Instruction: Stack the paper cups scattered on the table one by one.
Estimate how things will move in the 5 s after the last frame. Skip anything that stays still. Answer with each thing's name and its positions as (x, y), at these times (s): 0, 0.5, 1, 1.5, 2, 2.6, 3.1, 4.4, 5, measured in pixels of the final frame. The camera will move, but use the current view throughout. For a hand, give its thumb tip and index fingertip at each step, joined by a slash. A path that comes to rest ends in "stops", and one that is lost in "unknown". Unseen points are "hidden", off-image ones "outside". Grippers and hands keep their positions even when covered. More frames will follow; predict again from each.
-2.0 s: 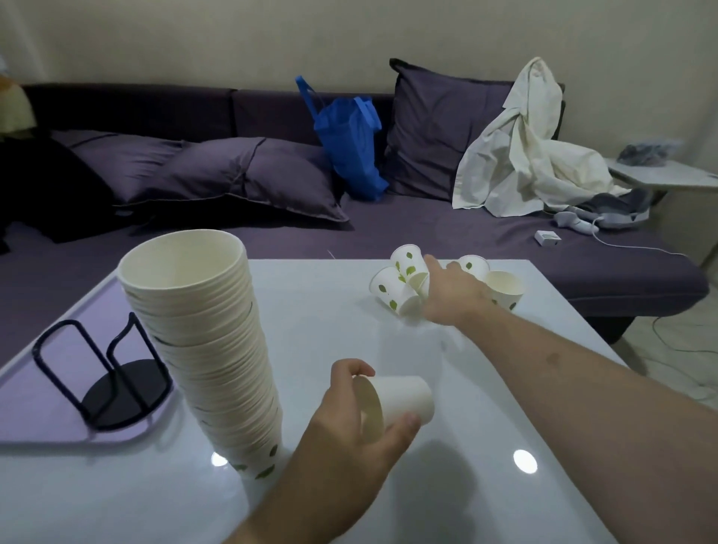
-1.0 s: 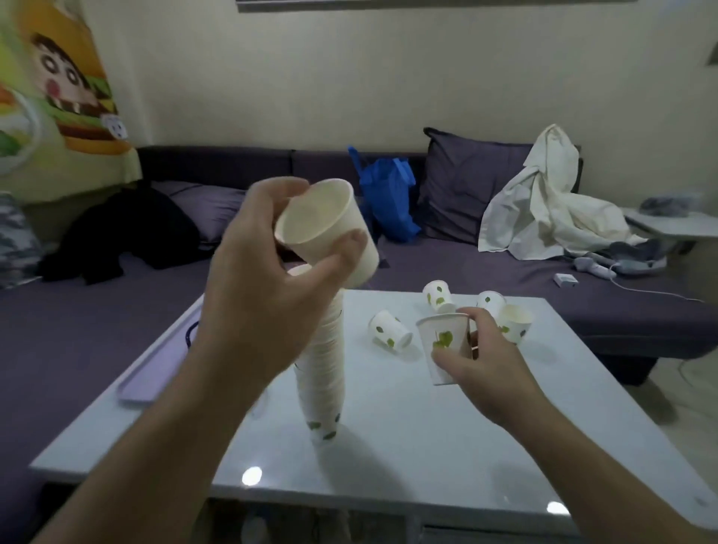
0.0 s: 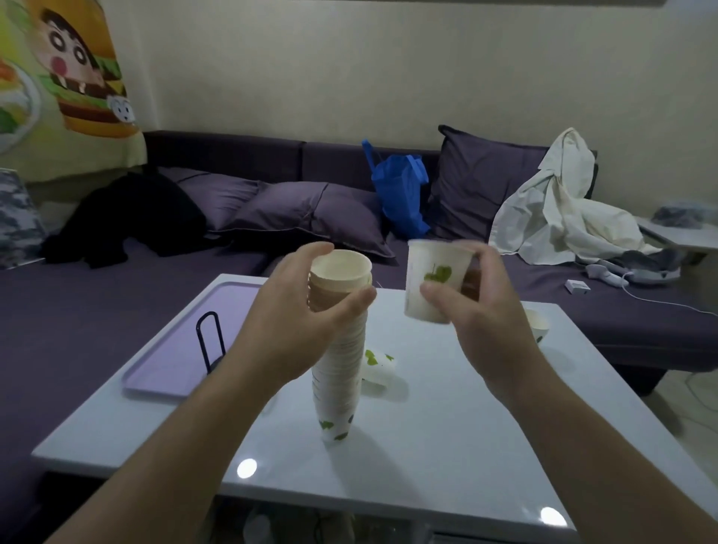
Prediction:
white leaf-print paper cup: (435, 280) (339, 269) hidden hidden hidden hidden hidden hidden hidden
white leaf-print paper cup: (379, 367) (379, 367) (371, 392) (438, 416) (436, 376) (434, 372) (475, 316) hidden hidden
white leaf-print paper cup: (453, 297) (453, 297) (453, 297) (453, 297) (453, 297) (437, 317) (510, 282) (328, 268) hidden
left hand: (368, 290)/(337, 242) (358, 309)/(326, 255) (325, 356)/(302, 300) (453, 492)/(412, 487) (452, 376)/(429, 372) (456, 385)/(434, 371) (486, 313)/(431, 271) (353, 288)/(326, 251) (444, 344)/(449, 303)
right hand: (423, 283)/(448, 247) (342, 284)/(347, 234) (368, 405)/(370, 374) (435, 447)/(442, 414) (470, 333)/(474, 310) (435, 325)/(438, 308) (494, 269)/(502, 243) (326, 260)/(327, 231) (442, 313)/(443, 301)

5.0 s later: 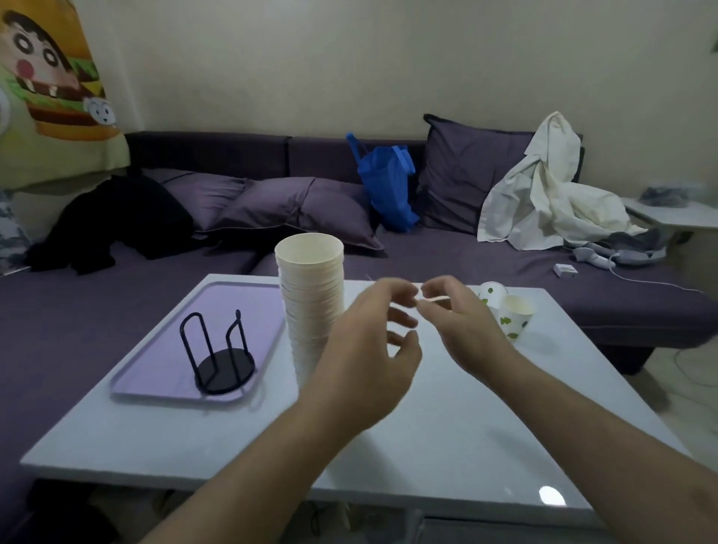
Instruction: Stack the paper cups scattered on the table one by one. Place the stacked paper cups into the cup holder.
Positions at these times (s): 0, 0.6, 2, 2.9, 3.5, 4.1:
tall stack of paper cups: (311, 325) (311, 325) (311, 325) (311, 325) (311, 325) (330, 299)
white leaf-print paper cup: (491, 297) (491, 297) (465, 314) (421, 246) (299, 260) hidden
white leaf-print paper cup: (514, 317) (510, 309) (449, 332) (301, 243) hidden hidden
left hand: (415, 334)/(418, 292) (425, 370)/(428, 350) (472, 329)/(444, 311) (332, 255)/(296, 224) (327, 296)/(291, 256) (336, 368)/(324, 319)
right hand: (418, 302)/(420, 290) (499, 316)/(518, 294) (448, 328)/(457, 311) (400, 248)/(424, 202) (294, 275)/(295, 225) (334, 373)/(332, 319)

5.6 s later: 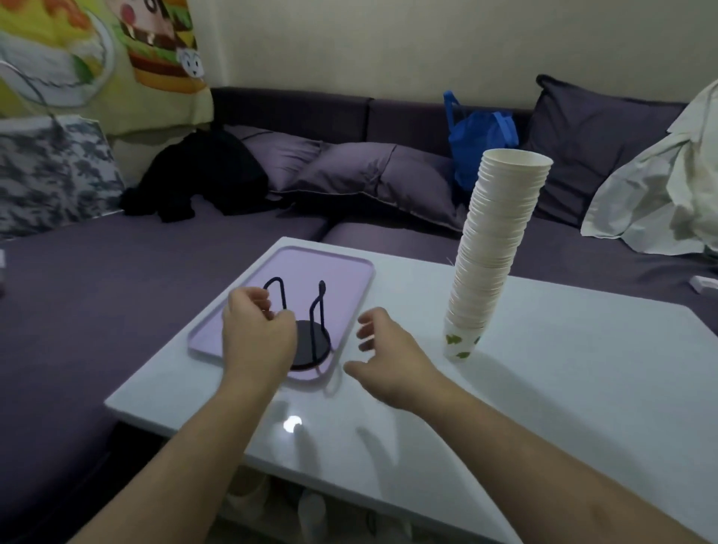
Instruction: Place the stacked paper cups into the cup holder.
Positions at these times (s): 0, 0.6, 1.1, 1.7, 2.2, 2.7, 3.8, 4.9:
tall stack of paper cups: (489, 256) (489, 256) (489, 256) (489, 256) (494, 250) (490, 280) (432, 221) (400, 285)
black wire cup holder: (303, 329) (312, 316) (389, 381) stops
left hand: (282, 320)/(271, 297) (284, 303)/(300, 305) (367, 371)/(384, 379) (507, 207)/(479, 142) (524, 176)/(496, 148) (373, 217)/(371, 243) (413, 374)/(390, 315) (412, 365)/(391, 314)
right hand: (346, 364)/(359, 320) (316, 333)/(327, 284) (396, 406)/(402, 349) (460, 343)/(495, 312) (475, 342)/(487, 311) (585, 324)/(585, 298) (455, 121)/(474, 62) (402, 228)/(420, 154)

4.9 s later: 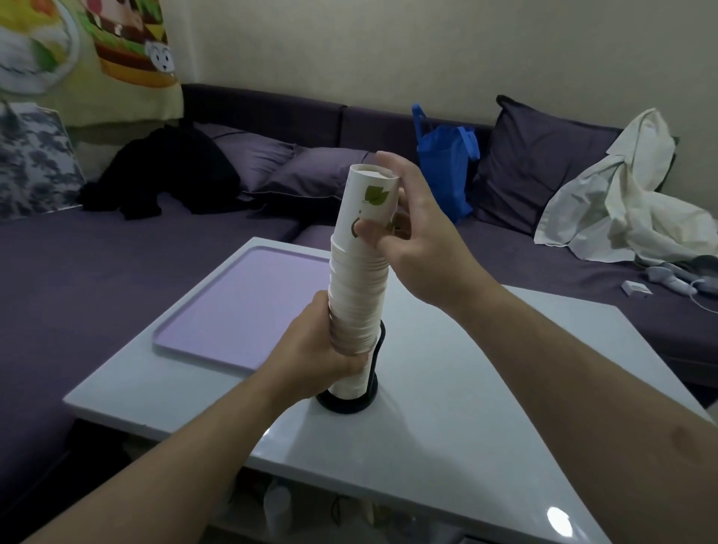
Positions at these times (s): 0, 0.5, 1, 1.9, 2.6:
tall stack of paper cups: (360, 280) (358, 285) (343, 274) (255, 241) (261, 240)
black wire cup holder: (350, 384) (349, 378) (343, 371) (264, 333) (264, 331)
left hand: (371, 354)/(352, 308) (348, 385)/(329, 328) (316, 360)/(330, 337) (232, 322)/(243, 313) (229, 337)/(239, 316)
right hand: (361, 229)/(377, 164) (366, 381)/(375, 312) (361, 376)/(356, 318) (269, 332)/(276, 285) (265, 338)/(278, 287)

